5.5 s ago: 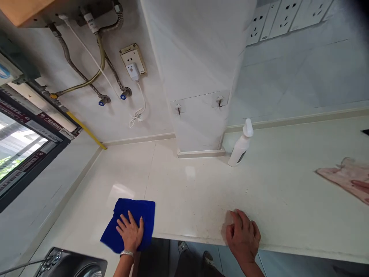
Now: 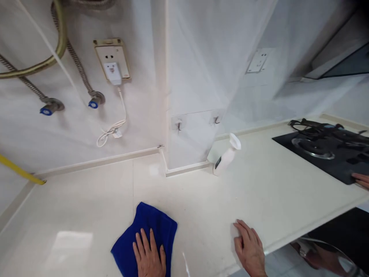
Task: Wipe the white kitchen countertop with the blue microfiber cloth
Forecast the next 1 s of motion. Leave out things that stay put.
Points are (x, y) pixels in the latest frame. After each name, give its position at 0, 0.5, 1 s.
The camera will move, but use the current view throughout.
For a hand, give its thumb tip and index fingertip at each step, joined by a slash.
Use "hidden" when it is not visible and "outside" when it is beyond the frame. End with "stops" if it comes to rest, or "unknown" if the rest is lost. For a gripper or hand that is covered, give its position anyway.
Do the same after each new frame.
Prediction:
blue microfiber cloth: (145, 242) (182, 212) (184, 216)
left hand: (157, 247)/(152, 232) (192, 216)/(187, 199) (183, 223)/(185, 208)

